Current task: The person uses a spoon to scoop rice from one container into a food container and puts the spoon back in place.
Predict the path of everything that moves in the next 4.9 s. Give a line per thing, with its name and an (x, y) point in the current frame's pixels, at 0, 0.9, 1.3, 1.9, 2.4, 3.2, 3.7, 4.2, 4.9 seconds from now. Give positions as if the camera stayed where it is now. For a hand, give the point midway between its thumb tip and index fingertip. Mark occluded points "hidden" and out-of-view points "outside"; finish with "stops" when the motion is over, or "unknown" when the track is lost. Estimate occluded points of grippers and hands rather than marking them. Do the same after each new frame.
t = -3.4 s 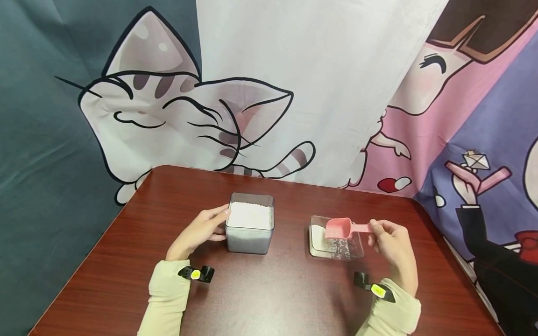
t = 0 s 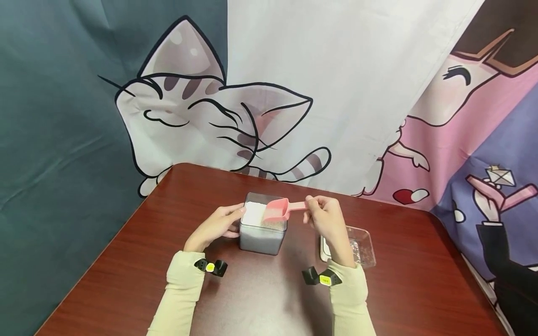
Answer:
pink plastic scoop: (282, 208) (265, 212) (263, 211) (266, 213) (269, 213) (279, 209) (283, 208) (304, 208) (350, 217)
right hand: (306, 204) (282, 210) (282, 212) (286, 213) (291, 215) (303, 214) (308, 213) (331, 214) (379, 226)

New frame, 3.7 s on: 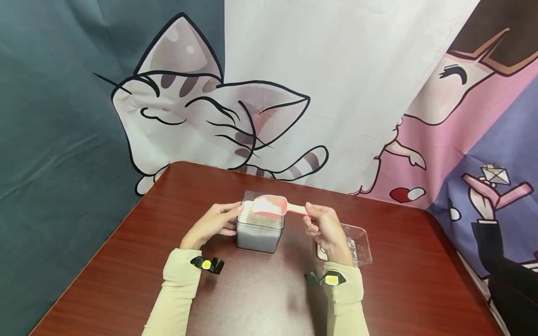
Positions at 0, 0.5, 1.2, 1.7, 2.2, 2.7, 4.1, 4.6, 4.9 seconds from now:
pink plastic scoop: (280, 206) (301, 206) (347, 215) (371, 226) (386, 240) (381, 244) (371, 235) (355, 228) (351, 226)
right hand: (306, 211) (328, 212) (376, 224) (406, 240) (422, 254) (415, 255) (395, 235) (383, 226) (377, 221)

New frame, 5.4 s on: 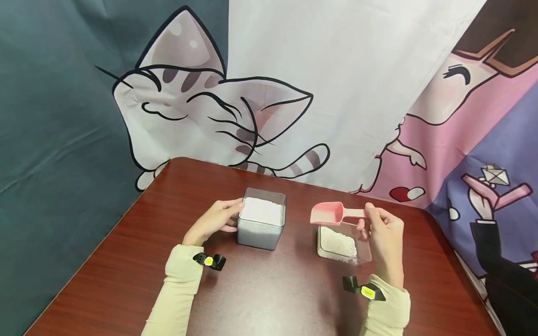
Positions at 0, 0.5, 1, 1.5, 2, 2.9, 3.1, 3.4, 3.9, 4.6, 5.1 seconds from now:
pink plastic scoop: (336, 214) (310, 209) (307, 199) (292, 198) (279, 203) (272, 209) (270, 210) (269, 210) (271, 211) (277, 207) (282, 206)
right hand: (365, 212) (336, 205) (331, 195) (309, 191) (294, 198) (281, 203) (284, 204) (287, 206) (292, 209) (300, 207) (305, 205)

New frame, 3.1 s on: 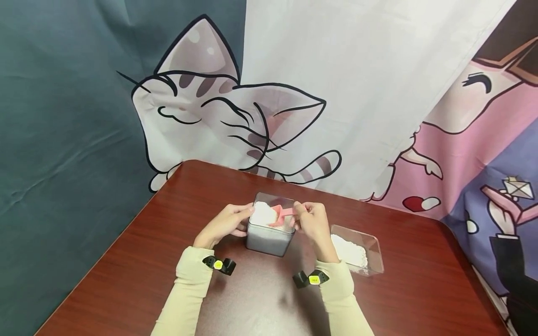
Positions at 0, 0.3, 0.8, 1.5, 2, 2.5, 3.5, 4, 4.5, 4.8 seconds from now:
pink plastic scoop: (280, 215) (279, 215) (281, 216) (287, 212) (292, 211) (297, 209) (326, 212) (351, 219) (374, 231) (386, 238)
right hand: (294, 210) (297, 212) (302, 214) (310, 213) (316, 212) (323, 210) (354, 214) (379, 225) (405, 238) (418, 248)

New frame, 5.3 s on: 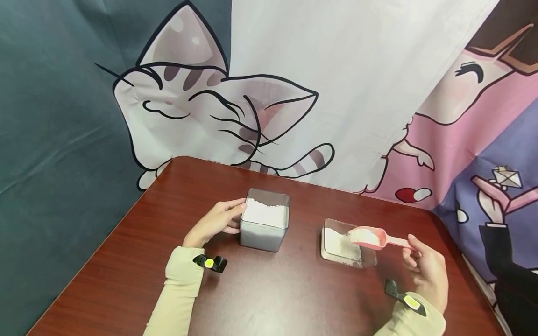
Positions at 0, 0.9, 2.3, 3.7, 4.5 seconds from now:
pink plastic scoop: (378, 239) (385, 240) (375, 224) (314, 206) (286, 212)
right hand: (412, 244) (414, 239) (407, 229) (344, 206) (307, 207)

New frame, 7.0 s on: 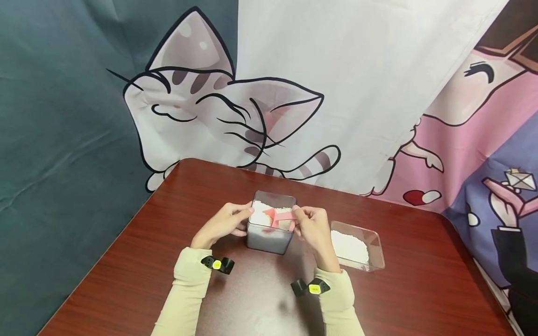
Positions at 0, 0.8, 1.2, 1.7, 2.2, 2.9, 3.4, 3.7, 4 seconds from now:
pink plastic scoop: (275, 217) (278, 215) (280, 214) (284, 212) (289, 210) (304, 209) (322, 212) (332, 214) (352, 222)
right hand: (293, 215) (303, 213) (305, 213) (311, 212) (316, 212) (334, 213) (353, 217) (365, 220) (385, 227)

